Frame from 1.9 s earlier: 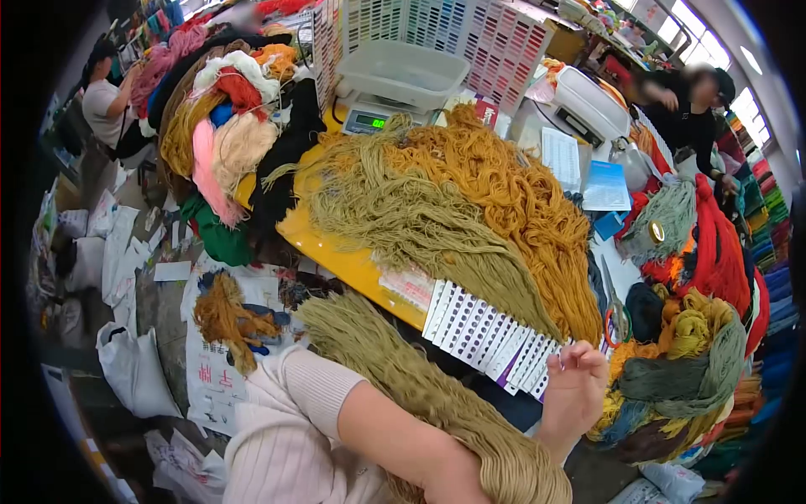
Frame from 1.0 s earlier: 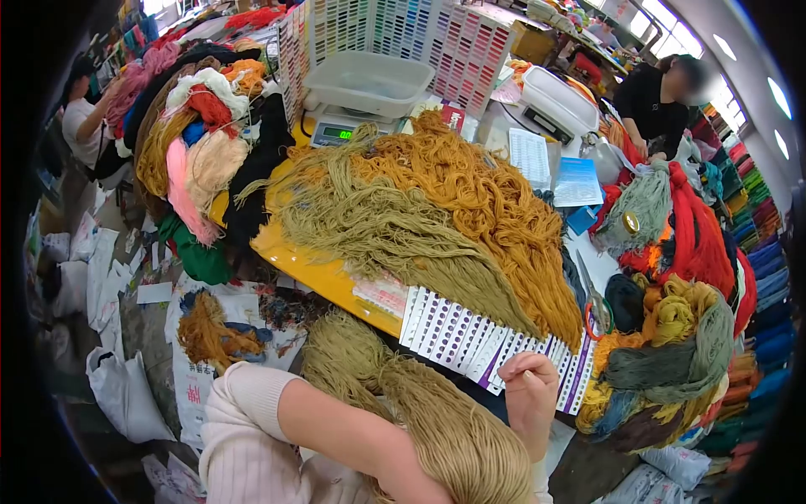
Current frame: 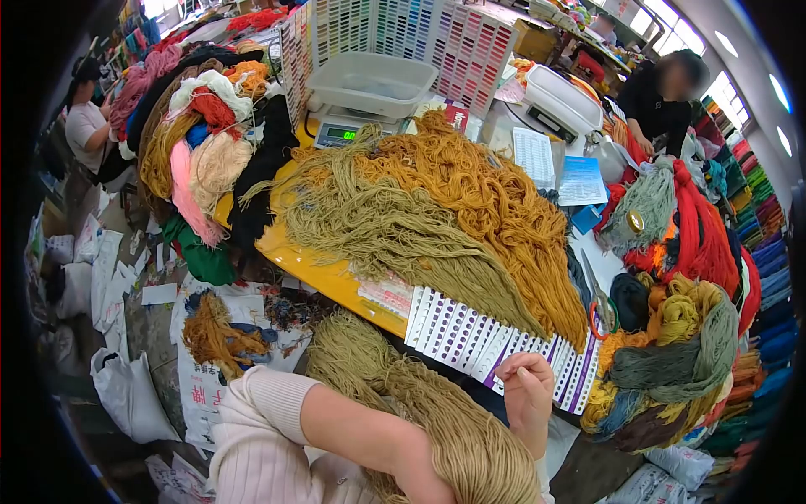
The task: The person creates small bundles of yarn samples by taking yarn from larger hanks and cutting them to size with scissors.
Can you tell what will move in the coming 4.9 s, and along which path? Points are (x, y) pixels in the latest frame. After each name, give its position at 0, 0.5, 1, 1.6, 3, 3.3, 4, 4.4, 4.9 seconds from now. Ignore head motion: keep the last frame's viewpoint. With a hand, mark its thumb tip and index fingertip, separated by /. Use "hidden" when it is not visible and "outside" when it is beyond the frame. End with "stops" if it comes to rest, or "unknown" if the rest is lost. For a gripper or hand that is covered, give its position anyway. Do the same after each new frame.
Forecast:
large olive-khaki yarn hank: (453, 428) hidden hidden (460, 428) (470, 430) (476, 426) hidden hidden hidden

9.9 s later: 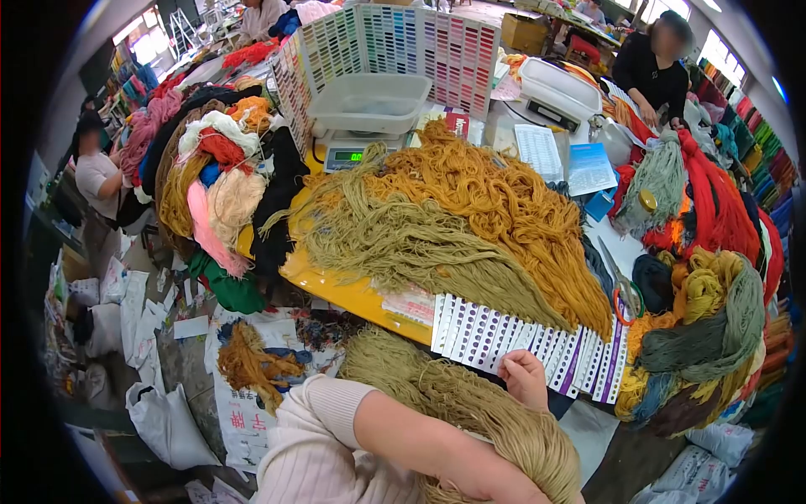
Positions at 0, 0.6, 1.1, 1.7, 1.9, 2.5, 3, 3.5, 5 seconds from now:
large olive-khaki yarn hank: (487, 413) (487, 411) (450, 411) (281, 328) (348, 306) (363, 267) (350, 353) (396, 368) (433, 359)
left hand: outside outside (460, 449)/(528, 475) (285, 286)/(288, 289) (361, 282)/(369, 288) (377, 213)/(381, 216) (367, 363)/(370, 367) (426, 371)/(428, 376) (459, 348)/(482, 347)
right hand: (509, 362)/(507, 359) (508, 361)/(506, 359) (507, 355)/(506, 352) (489, 339)/(478, 336) (457, 337)/(454, 337) (452, 339)/(448, 335) (526, 425)/(517, 409) outside (485, 367)/(478, 367)

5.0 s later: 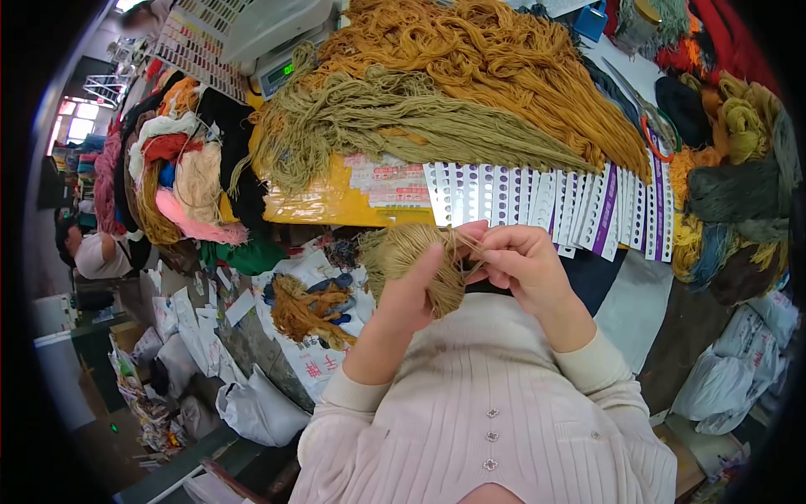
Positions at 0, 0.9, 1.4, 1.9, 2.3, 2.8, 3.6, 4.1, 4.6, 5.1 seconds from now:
small olive-khaki yarn bundle: (469, 246) (474, 256) (477, 248) (488, 236) (481, 235) (476, 235) (478, 236) (481, 235) (491, 237) (491, 234)
left hand: (441, 238)/(478, 225) (428, 227)/(485, 227) (440, 241)/(469, 235) (446, 244)/(480, 226) (449, 243)/(472, 233) (452, 237)/(462, 231) (442, 237)/(467, 231) (443, 236)/(472, 231) (433, 233)/(479, 226) (448, 240)/(472, 234)
right hand: (489, 254)/(480, 255) (476, 254)/(467, 255) (490, 258)/(483, 258) (476, 252)/(467, 253) (487, 246)/(478, 247) (488, 247)/(476, 246) (473, 255)/(461, 247) (472, 254)/(459, 245) (478, 258)/(467, 256) (491, 249)/(485, 251)

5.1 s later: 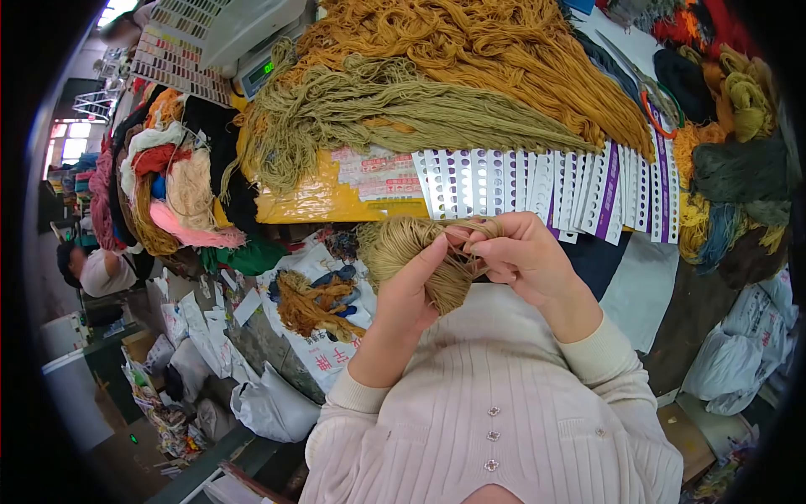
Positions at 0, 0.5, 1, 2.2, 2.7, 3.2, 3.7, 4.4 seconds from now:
large olive-khaki yarn hank: (411, 256) (411, 257) (411, 253) (498, 165) (563, 147) (570, 145) (584, 139) (601, 150)
small olive-khaki yarn bundle: (481, 229) (484, 231) (481, 227) (722, 183) (691, 180) (685, 177) (685, 180) (664, 161)
left hand: (436, 238)/(461, 230) (443, 239)/(472, 221) (433, 236)/(453, 235) (523, 95)/(522, 88) (613, 170)/(610, 176) (622, 161)/(620, 166) (606, 137)/(609, 140) (627, 146)/(623, 152)
right hand: (483, 246)/(476, 248) (468, 248)/(455, 240) (481, 241)/(472, 242) (668, 155)/(665, 159) (644, 167)/(650, 162) (633, 176)/(633, 160) (631, 173)/(638, 158) (629, 165)/(626, 165)

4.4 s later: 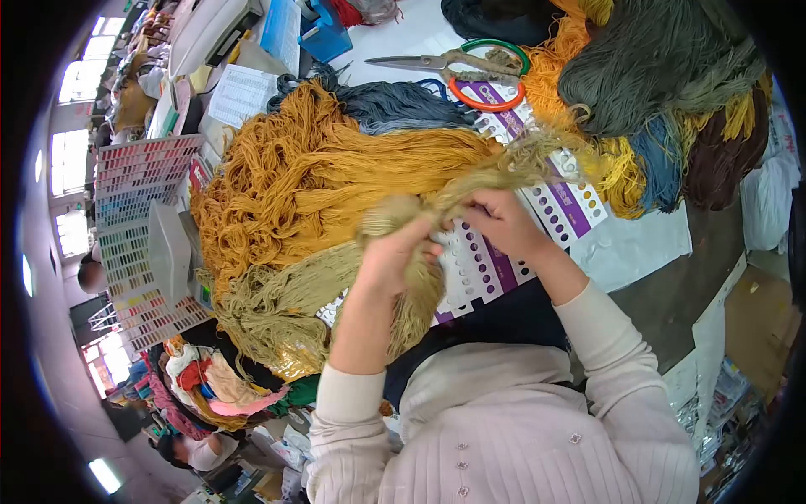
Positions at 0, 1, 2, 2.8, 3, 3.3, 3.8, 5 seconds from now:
large olive-khaki yarn hank: (403, 252) (346, 269) (328, 423) (297, 429) (298, 419) (298, 420) (302, 420) (315, 415)
small olive-khaki yarn bundle: (504, 170) (392, 234) hidden hidden hidden hidden hidden hidden
left hand: (433, 214)/(442, 214) (341, 233)/(339, 221) (367, 416)/(370, 418) (286, 421)/(292, 405) (288, 408)/(295, 387) (289, 410)/(301, 386) (300, 404)/(313, 394) (316, 402)/(328, 383)
right hand: (460, 219)/(459, 219) (453, 226)/(448, 197) outside (321, 401)/(306, 396) (318, 407)/(315, 406) (312, 402)/(312, 401) (318, 404)/(318, 406) (328, 413)/(326, 409)

